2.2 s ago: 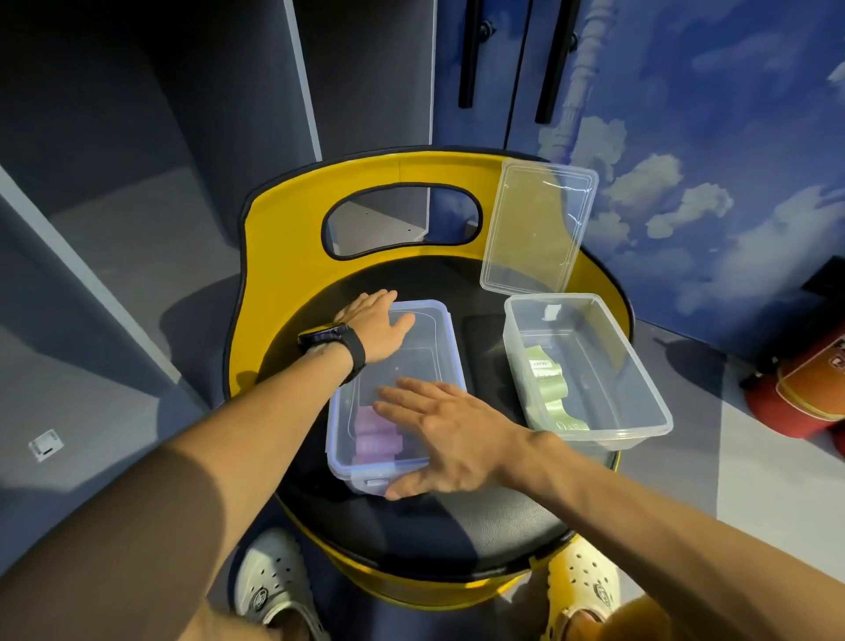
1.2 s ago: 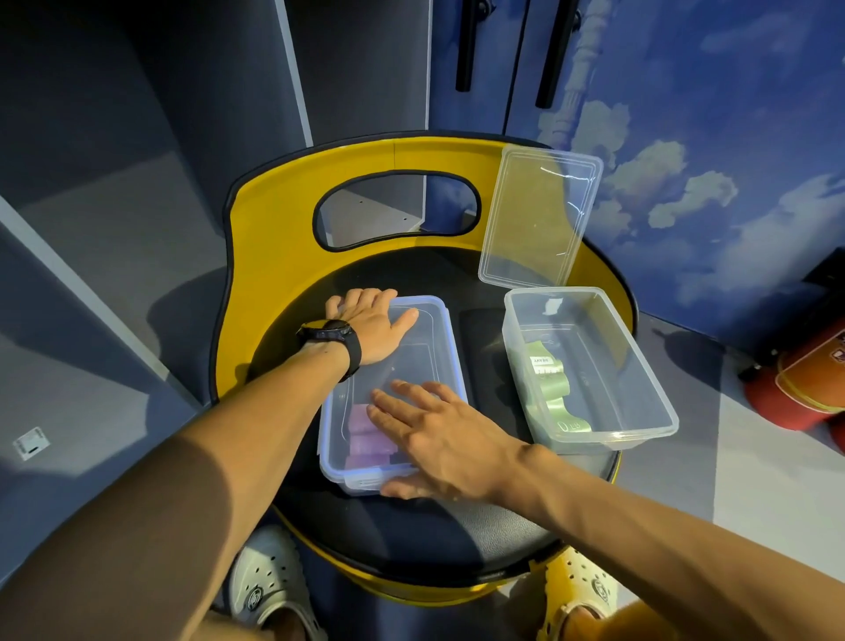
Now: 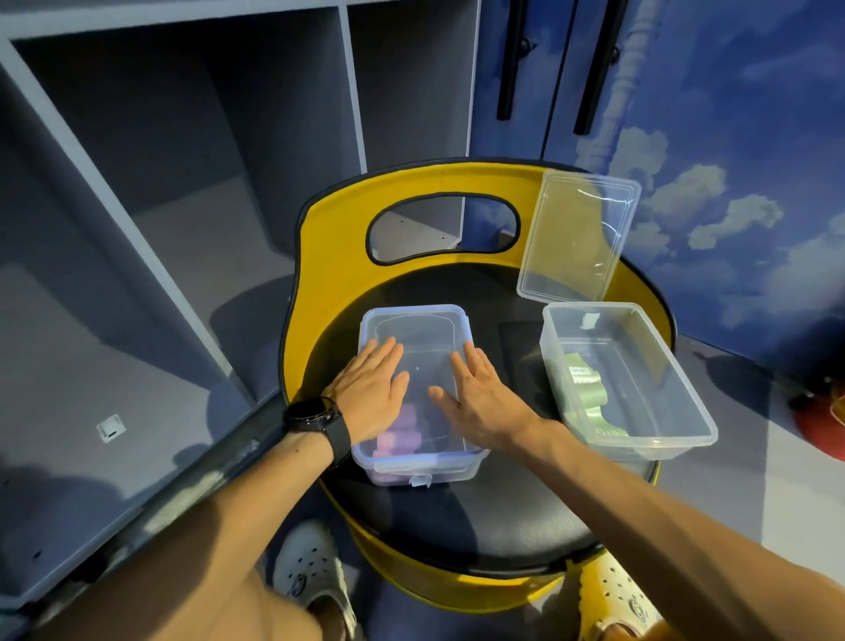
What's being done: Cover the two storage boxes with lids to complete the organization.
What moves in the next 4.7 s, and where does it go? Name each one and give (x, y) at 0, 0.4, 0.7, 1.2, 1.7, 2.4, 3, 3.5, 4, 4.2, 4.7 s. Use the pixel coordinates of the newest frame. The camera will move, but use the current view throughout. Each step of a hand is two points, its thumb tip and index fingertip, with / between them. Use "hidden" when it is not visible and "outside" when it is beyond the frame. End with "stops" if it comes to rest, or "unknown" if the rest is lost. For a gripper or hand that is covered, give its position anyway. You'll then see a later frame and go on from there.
storage box with blue-rimmed lid and pink rolls: (419, 393) (370, 386) stops
clear storage box with green rolls: (623, 381) (623, 381) (623, 381) (623, 381) (617, 382) (557, 377) (513, 377) stops
left hand: (405, 370)/(397, 338) (355, 364)/(350, 334) (359, 345)/(357, 326) (495, 324)/(492, 312) (572, 351)/(564, 332) (513, 346)/(505, 331) (469, 348)/(461, 333) (496, 309)/(490, 304) (522, 242)/(517, 239) (531, 230)/(523, 228) (541, 224)/(530, 237)
right hand: (429, 388)/(448, 356) (380, 379)/(407, 345) (387, 373)/(405, 354) (539, 335)/(540, 336) (691, 366)/(682, 372) (631, 362)/(617, 369) (586, 362)/(574, 373) (595, 331)/(592, 347) (624, 260)/(614, 269) (628, 238)/(624, 240) (626, 239)/(617, 243)

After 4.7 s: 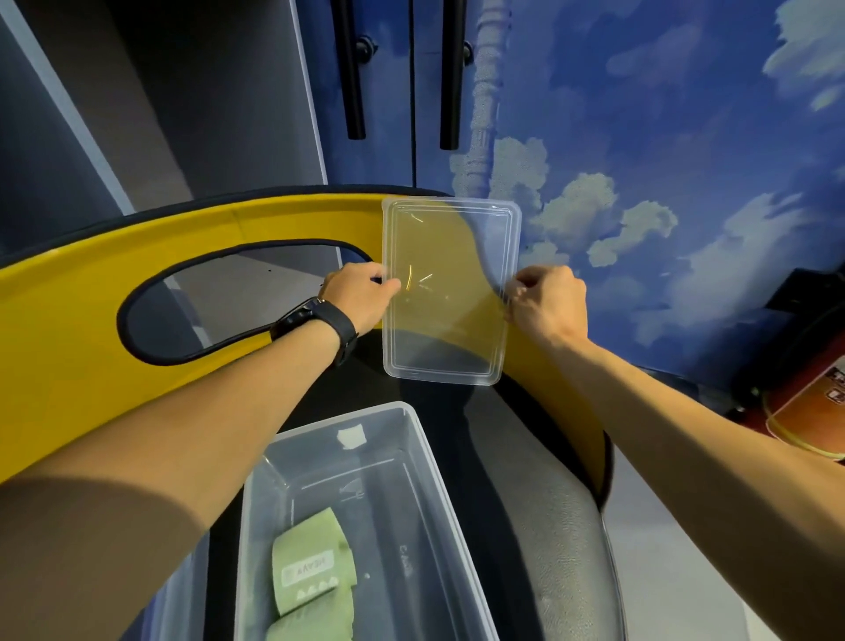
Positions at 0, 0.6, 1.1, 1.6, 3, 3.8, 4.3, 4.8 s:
clear plastic lid: (449, 291) (417, 276) (376, 389) (351, 533) (370, 565) (378, 536) (383, 537) (376, 542)
left hand: (396, 276)/(387, 296) (329, 296)/(346, 284) (228, 398)/(246, 417) (208, 636)/outside outside/(260, 625) (260, 462)/(265, 430) (264, 461)/(265, 432) (258, 515)/(258, 466)
right hand: (516, 284)/(506, 290) (506, 267)/(498, 272) (488, 370)/(466, 375) (451, 517)/(450, 509) (459, 555)/(463, 530) (412, 415)/(414, 419) (412, 420)/(414, 423) (420, 462)/(424, 466)

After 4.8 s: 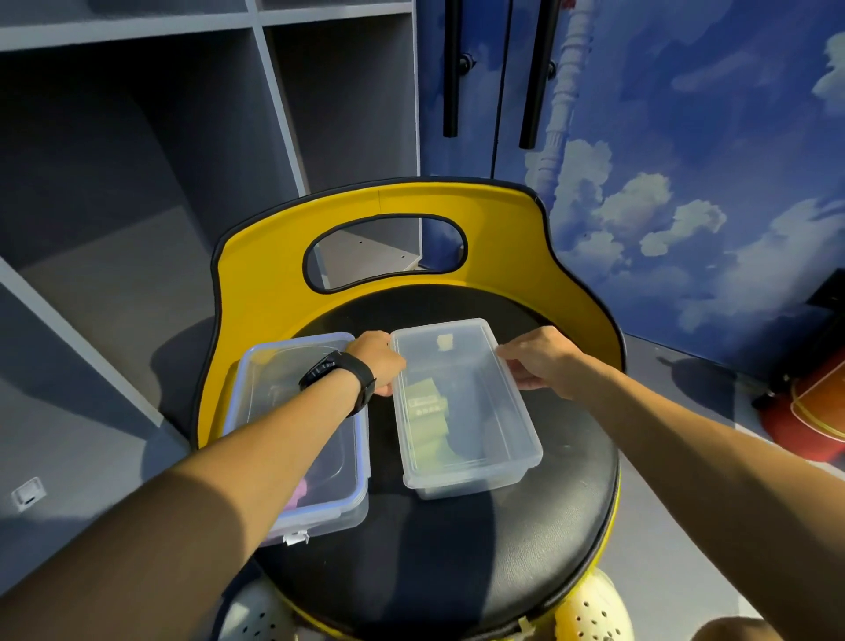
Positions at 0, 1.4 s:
left hand: (404, 365)/(398, 345) (409, 440)/(417, 407)
right hand: (496, 353)/(498, 358) (531, 443)/(529, 441)

